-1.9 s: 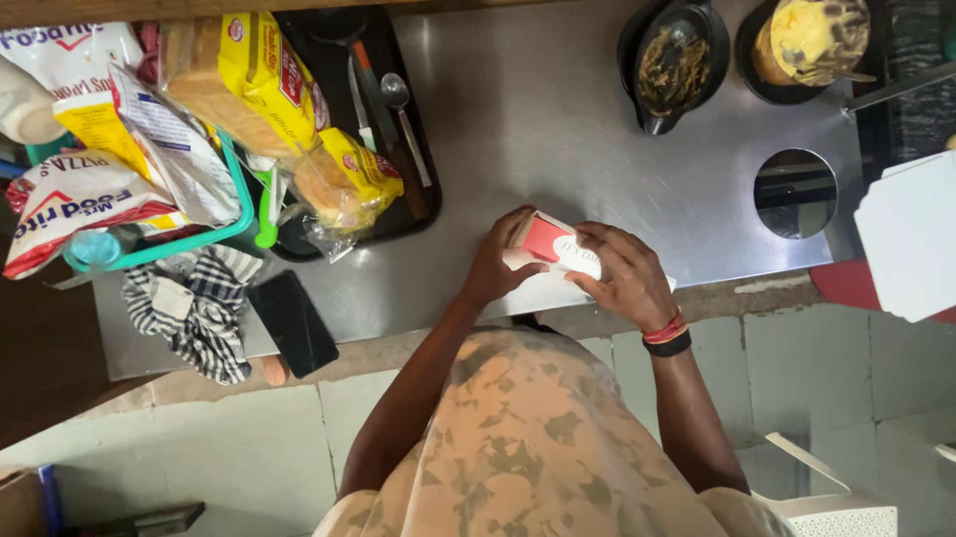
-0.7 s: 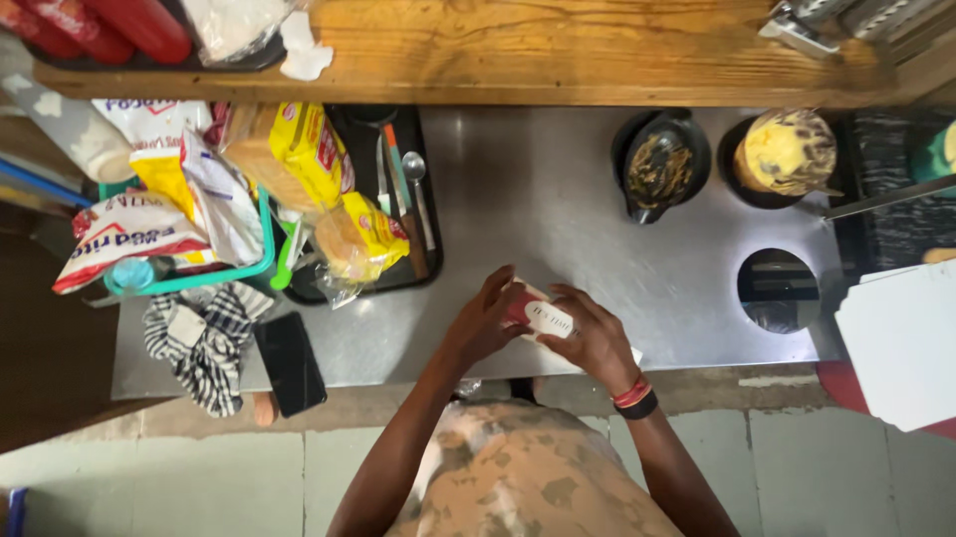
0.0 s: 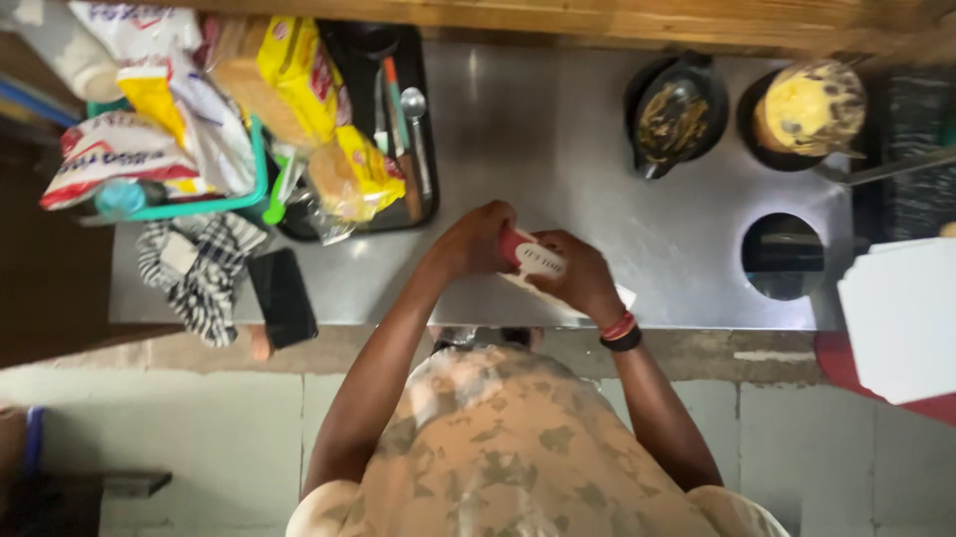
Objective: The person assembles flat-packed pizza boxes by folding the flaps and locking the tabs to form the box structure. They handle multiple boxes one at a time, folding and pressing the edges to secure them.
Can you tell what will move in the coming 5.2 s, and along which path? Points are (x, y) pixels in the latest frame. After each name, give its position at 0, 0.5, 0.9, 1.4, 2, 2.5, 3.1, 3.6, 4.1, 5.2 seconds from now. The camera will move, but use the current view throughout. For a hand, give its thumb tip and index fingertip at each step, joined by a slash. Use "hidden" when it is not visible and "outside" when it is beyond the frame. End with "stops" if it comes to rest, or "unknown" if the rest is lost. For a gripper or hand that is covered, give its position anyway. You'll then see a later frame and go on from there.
red and white pizza box: (541, 264) (525, 265) (553, 281) (556, 284) (573, 289) (559, 254) (555, 267) (553, 263) (573, 279) (547, 249)
left hand: (509, 271)/(505, 229) (506, 271)/(509, 224) (505, 269)/(521, 237) (506, 278)/(508, 236) (468, 270)/(473, 192) (489, 246)/(476, 216) (498, 280)/(497, 239) (502, 234)/(503, 231) (519, 257)/(516, 237) (513, 285)/(486, 239)
right hand: (526, 278)/(535, 237) (526, 286)/(537, 240) (518, 284)/(537, 250) (599, 320)/(614, 297) (634, 302)/(662, 298) (620, 305)/(618, 293) (558, 284)/(570, 261) (599, 296)/(596, 249) (626, 291)/(614, 262) (590, 289)/(599, 265)

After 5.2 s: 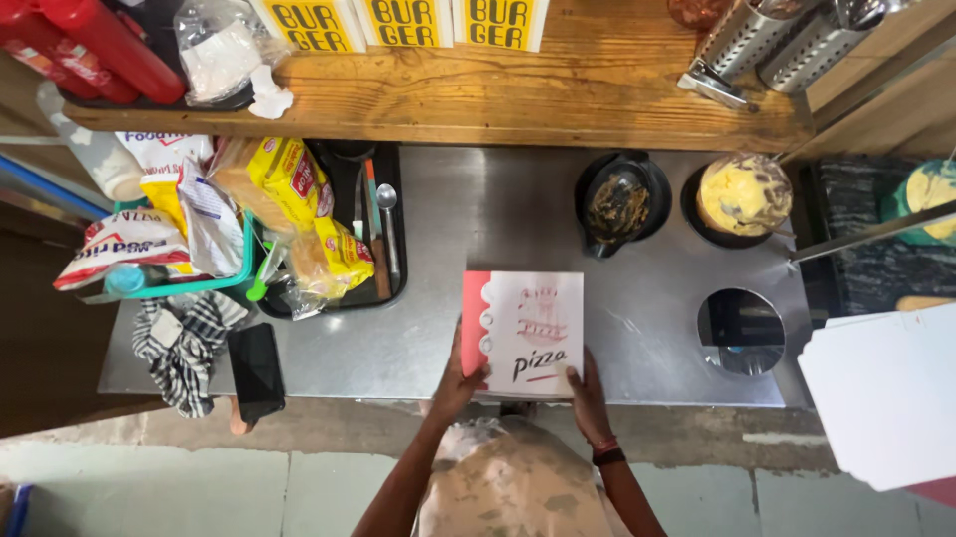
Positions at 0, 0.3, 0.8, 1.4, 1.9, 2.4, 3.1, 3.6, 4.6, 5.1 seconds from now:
red and white pizza box: (523, 333) (554, 299) (694, 45) hidden hidden hidden hidden hidden hidden hidden
flat white pizza box blank: (890, 397) (890, 397) (890, 397) (890, 397) (890, 397) (890, 397) (874, 417) (845, 428) outside (691, 373)
left hand: (488, 369)/(466, 326) (490, 389)/(464, 311) (382, 406)/(378, 380) (382, 405)/(381, 388) (534, 428)/(540, 420) (617, 451)/(623, 439) (689, 414)/(677, 379) (693, 367)/(701, 340) (753, 414)/(764, 410) (481, 390)/(472, 392)
right hand: (567, 369)/(577, 345) (617, 348)/(630, 315) (780, 92)/(774, 70) outside (785, 535)/outside (725, 450)/(738, 437) (793, 491)/(800, 488) (734, 502)/(735, 492) (757, 517)/(758, 521) (593, 468)/(607, 456)

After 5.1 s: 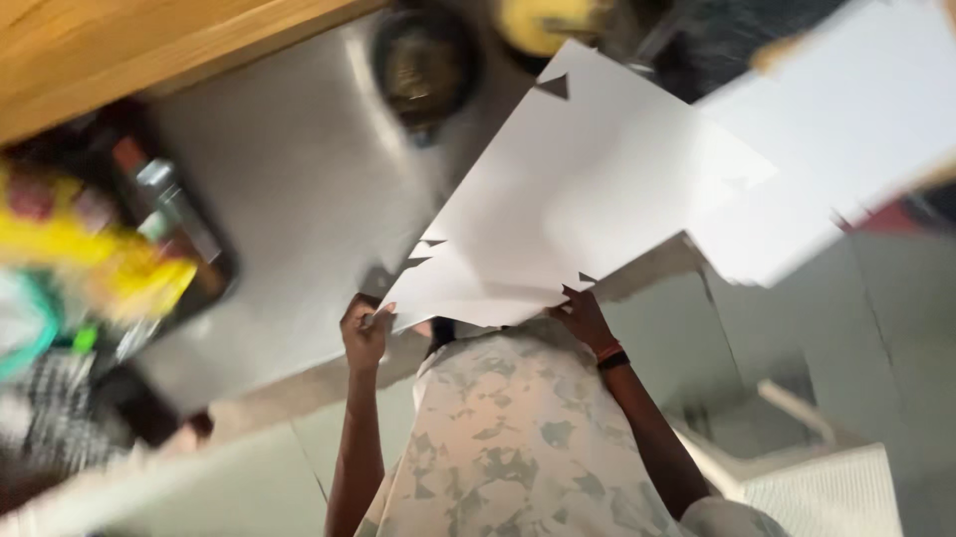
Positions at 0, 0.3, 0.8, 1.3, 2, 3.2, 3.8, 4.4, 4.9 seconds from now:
flat white pizza box blank: (560, 201) (257, 264) (20, 419) outside (46, 400) (33, 394) (19, 355) outside outside
left hand: (389, 305)/(382, 312) (367, 361)/(368, 362) (343, 363)/(343, 355) (319, 337)/(315, 337) (364, 305)/(371, 295) (349, 290)/(350, 277) (299, 280)/(304, 271) (313, 280)/(294, 276) (314, 290)/(294, 292)
right hand: (543, 309)/(555, 289) (494, 288)/(504, 275) (399, 256)/(401, 222) (377, 307)/(365, 307) (367, 302)/(366, 299) (355, 255)/(357, 257) (333, 247)/(334, 249) (318, 279)/(315, 265) (354, 240)/(346, 220)

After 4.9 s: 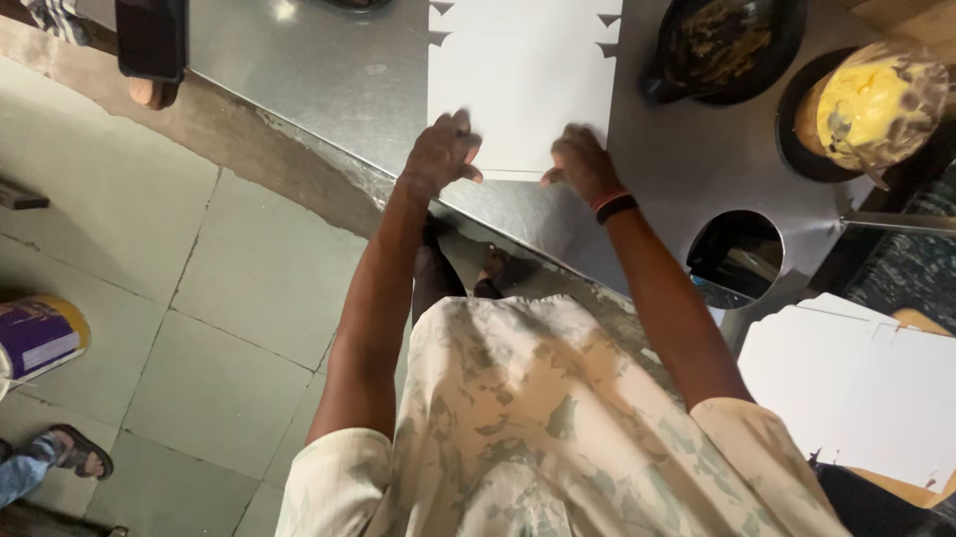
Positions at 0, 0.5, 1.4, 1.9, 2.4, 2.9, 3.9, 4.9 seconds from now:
flat white pizza box blank: (523, 37) (529, 46) (518, 145) (519, 169) (551, 160) (551, 164) (541, 146) (541, 85)
left hand: (483, 181)/(462, 157) (463, 193)/(464, 155) (473, 264)/(480, 256) (529, 276)/(539, 270) (548, 254)/(550, 230) (548, 257)/(562, 226) (530, 225)/(547, 220) (512, 245)/(513, 209)
right hand: (544, 182)/(565, 166) (582, 187)/(598, 179) (551, 318)/(545, 313) (564, 285)/(568, 268) (578, 280)/(588, 267) (543, 271)/(579, 227) (575, 301)/(592, 285) (520, 242)/(517, 229)

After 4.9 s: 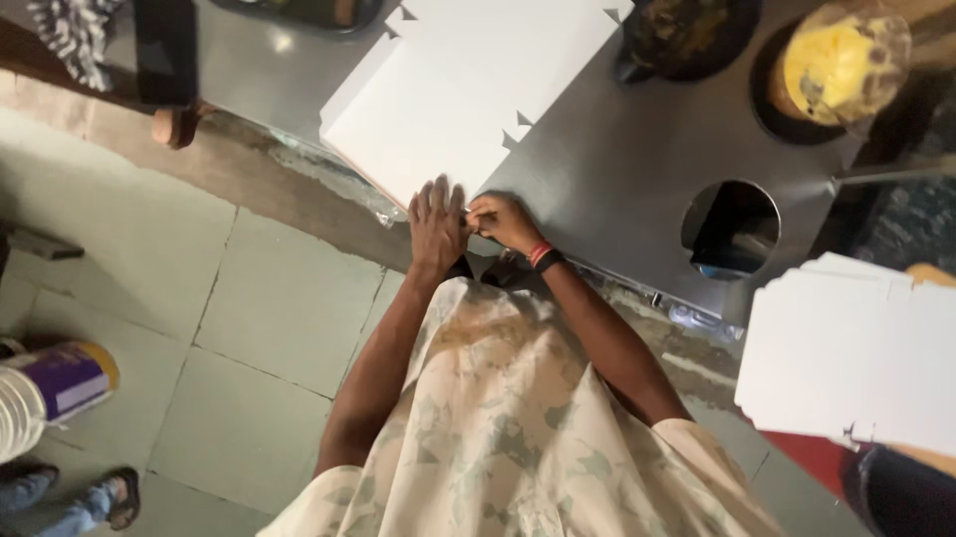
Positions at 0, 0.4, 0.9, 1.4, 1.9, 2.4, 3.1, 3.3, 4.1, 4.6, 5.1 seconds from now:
flat white pizza box blank: (471, 67) (484, 85) (512, 103) (539, 111) (537, 121) (529, 113) (480, 160) (479, 159) (478, 128) stops
left hand: (465, 220)/(461, 185) (444, 216)/(449, 193) (446, 189)/(438, 192) (473, 206)/(453, 186) (455, 219)/(447, 188) (440, 199)/(434, 169) (379, 256)/(388, 247) (379, 257)/(385, 246) (484, 174)/(466, 137) (500, 192)/(472, 146) (496, 203)/(470, 145)
right hand: (474, 218)/(472, 207) (502, 186)/(487, 167) (500, 186)/(498, 171) (508, 201)/(503, 174) (505, 205)/(494, 176) (524, 184)/(508, 168) (501, 249)/(481, 212) (495, 233)/(481, 221) (480, 150)/(484, 130) (464, 71)/(459, 60) (488, 141)/(472, 128)

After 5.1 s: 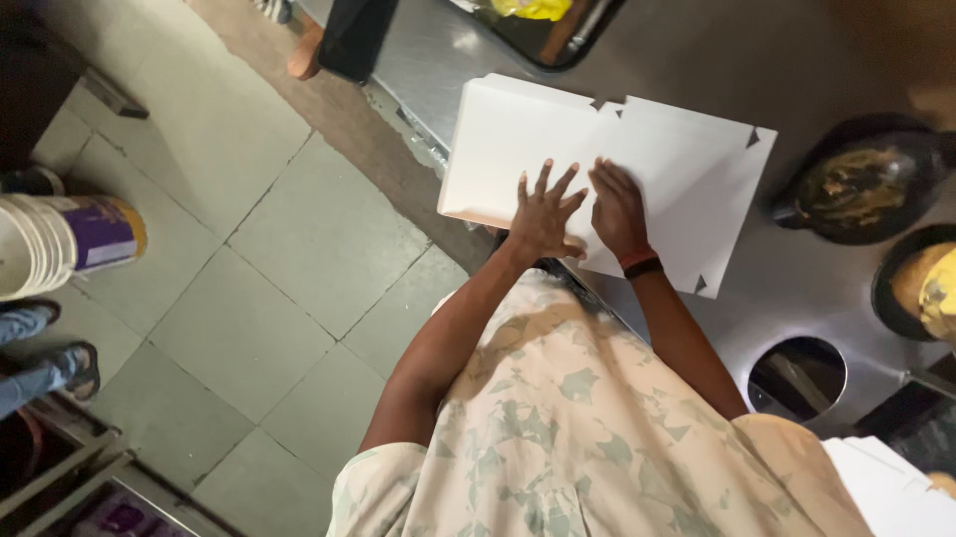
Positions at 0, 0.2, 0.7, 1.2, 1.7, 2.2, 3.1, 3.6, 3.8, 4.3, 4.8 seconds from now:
flat white pizza box blank: (605, 182) (594, 189) (586, 156) (575, 155) (566, 143) (580, 135) (574, 151) (554, 196) (545, 190) (549, 207) (534, 213)
left hand: (586, 260)/(583, 191) (580, 267)/(577, 194) (582, 267)/(602, 247) (575, 252)/(588, 241) (571, 224)/(568, 226) (580, 217)/(575, 188) (579, 192)/(569, 194) (556, 246)/(556, 243) (526, 257)/(539, 243) (615, 191)/(632, 170) (617, 183)/(612, 177)
right hand: (603, 196)/(594, 178) (650, 232)/(654, 217) (624, 288)/(641, 252) (614, 277)/(618, 260) (620, 251)/(621, 243) (623, 247)/(635, 231) (641, 265)/(675, 211) (662, 230)/(685, 197) (632, 207)/(663, 166) (621, 212)/(635, 189) (639, 212)/(638, 211)

